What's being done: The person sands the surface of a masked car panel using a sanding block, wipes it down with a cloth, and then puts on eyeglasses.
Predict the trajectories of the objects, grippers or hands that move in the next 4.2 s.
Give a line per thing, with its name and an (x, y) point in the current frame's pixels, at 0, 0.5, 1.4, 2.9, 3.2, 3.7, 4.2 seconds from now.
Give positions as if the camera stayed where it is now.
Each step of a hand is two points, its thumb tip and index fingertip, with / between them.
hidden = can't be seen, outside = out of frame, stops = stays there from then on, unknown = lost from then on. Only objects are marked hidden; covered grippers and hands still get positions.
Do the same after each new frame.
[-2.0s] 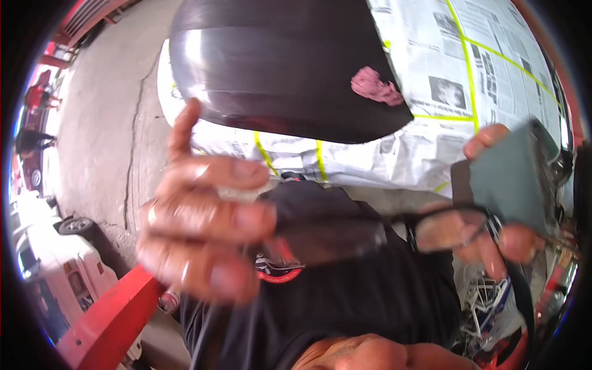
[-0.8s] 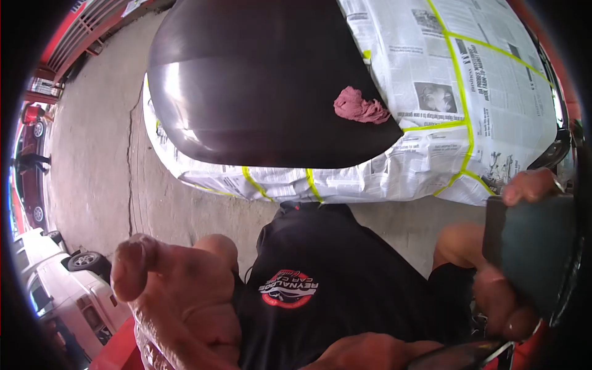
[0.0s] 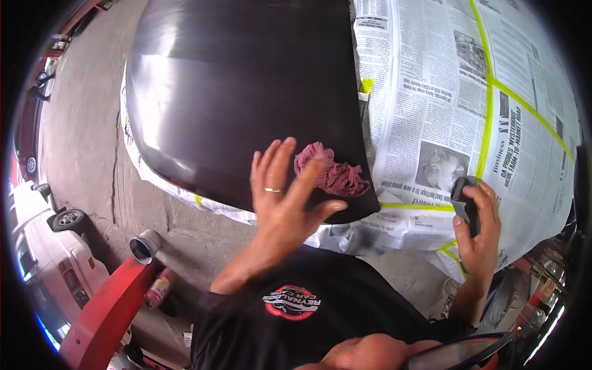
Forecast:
sanding block wrapped in grey sandpaper: (465, 202) (448, 170) (348, 101) (318, 94) (319, 95) (330, 102) (340, 107)
pink cloth: (331, 171) (323, 124) (246, 175) stops
left hand: (341, 201)/(319, 154) (334, 124)/(327, 110) (257, 175)/(239, 159) (257, 178)/(244, 160) stops
right hand: (464, 218)/(472, 180) (445, 188)/(447, 158) (344, 117)/(327, 102) (313, 112)/(299, 98) (319, 114)/(307, 101) (332, 119)/(313, 105) (335, 120)/(320, 107)

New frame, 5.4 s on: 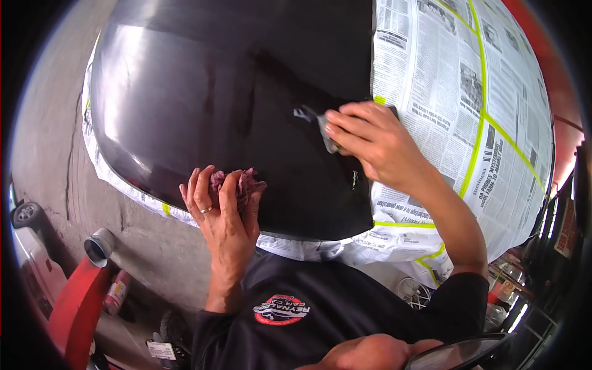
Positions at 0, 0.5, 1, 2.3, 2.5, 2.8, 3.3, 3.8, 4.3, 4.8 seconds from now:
sanding block wrapped in grey sandpaper: (339, 129) (342, 126) (442, 128) (338, 107) (349, 118) (354, 120) (339, 108) (330, 104) (347, 115) (349, 123)
pink cloth: (235, 188) (199, 147) (337, 96) (258, 186) (258, 185) (260, 188) stops
left hand: (254, 189)/(236, 168) (218, 146)/(203, 128) (363, 103)/(362, 72) (286, 197)/(281, 167) (286, 196)/(282, 167) (283, 196)/(280, 164) (283, 197)/(278, 164) stops
right hand: (345, 144)/(330, 123) (347, 142)/(341, 120) (434, 133)/(442, 105) (332, 124)/(322, 109) (342, 134)/(334, 121) (339, 131)/(331, 119) (336, 127)/(328, 115) (339, 126)/(326, 114) (347, 131)/(337, 121) (348, 137)/(338, 128)

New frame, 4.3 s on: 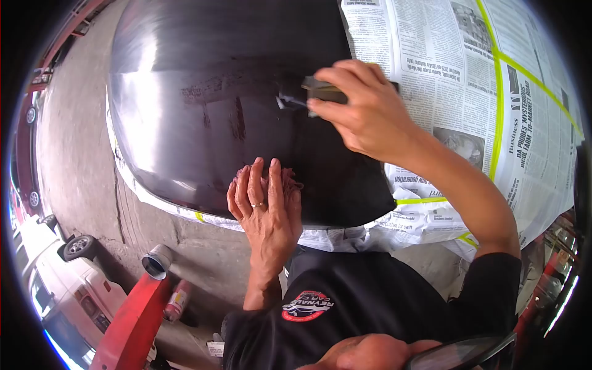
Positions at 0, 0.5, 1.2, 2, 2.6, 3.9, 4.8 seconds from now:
sanding block wrapped in grey sandpaper: (328, 93) (334, 100) (307, 90) (451, 87) (349, 106) (346, 99) (337, 94)
pink cloth: (267, 184) (267, 184) (269, 187) (320, 162) (298, 176) stops
left hand: (288, 188)/(272, 156) (288, 190)/(271, 158) (289, 191)/(268, 156) (347, 174)/(337, 141) (327, 186)/(320, 156) stops
right hand: (334, 110)/(319, 102) (338, 115)/(324, 109) (308, 107)/(295, 100) (439, 109)/(436, 79) (346, 125)/(331, 112) (354, 107)/(335, 102) (332, 107)/(317, 101)

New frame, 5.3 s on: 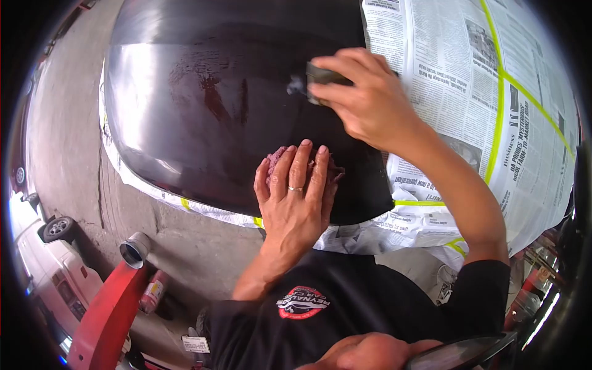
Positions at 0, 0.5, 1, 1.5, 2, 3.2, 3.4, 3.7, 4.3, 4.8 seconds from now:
sanding block wrapped in grey sandpaper: (330, 81) (413, 32) (505, 70) (495, 115) (457, 141) (357, 91) (322, 78) (318, 79) (311, 79) (332, 81)
pink cloth: (301, 167) (208, 46) (357, 129) (338, 30) (337, 150) (295, 183) stops
left hand: (328, 179)/(322, 146) (225, 31)/(211, 13) (382, 151)/(389, 125) (363, 39)/(361, 13) (368, 169)/(376, 140) (320, 197)/(320, 167) stops
right hand: (331, 99)/(318, 89) (402, 55)/(398, 27) (481, 54)/(485, 23) (485, 140)/(491, 103) (448, 170)/(452, 133) (356, 103)/(337, 92) (330, 93)/(311, 88) (335, 95)/(314, 88) (326, 95)/(308, 86) (336, 97)/(320, 87)

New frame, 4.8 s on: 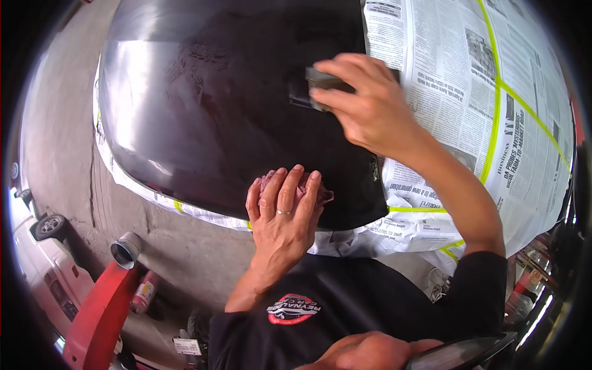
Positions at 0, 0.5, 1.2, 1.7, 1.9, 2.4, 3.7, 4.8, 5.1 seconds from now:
sanding block wrapped in grey sandpaper: (331, 87) (347, 93) (325, 84) (347, 93) (316, 84) (330, 86) (494, 241) (423, 259) (423, 266)
pink cloth: (291, 189) (292, 189) (292, 189) (292, 189) (292, 188) (292, 188) (309, 185) (277, 92) (270, 118)
right hand: (334, 102)/(319, 92) (346, 105)/(335, 99) (332, 98)/(317, 90) (355, 106)/(340, 103) (329, 99)/(314, 94) (340, 99)/(324, 96) (503, 254)/(496, 222) (428, 290)/(418, 252) (421, 298)/(419, 257)

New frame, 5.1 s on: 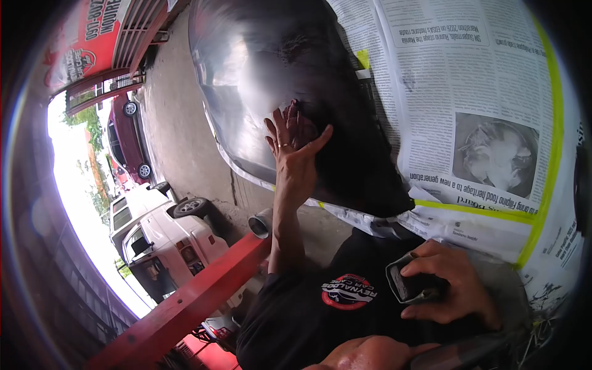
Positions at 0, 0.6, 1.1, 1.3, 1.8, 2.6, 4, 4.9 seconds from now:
sanding block wrapped in grey sandpaper: (414, 279) (440, 261) (326, 97) (328, 97) (331, 99) (301, 96) (339, 104) (336, 109)
pink cloth: (300, 128) (277, 137) (270, 141) (273, 138) stops
left hand: (303, 144)/(325, 121) (288, 143)/(290, 117) (279, 143)/(254, 131) (280, 142)/(260, 131) (279, 141)/(259, 130) (280, 140)/(262, 129) stops
right hand: (401, 315)/(404, 267) (425, 286)/(438, 240) (344, 111)/(313, 98) (344, 112)/(317, 104) (345, 108)/(322, 108) (309, 106)/(292, 103) (344, 117)/(328, 109) (349, 112)/(334, 114)

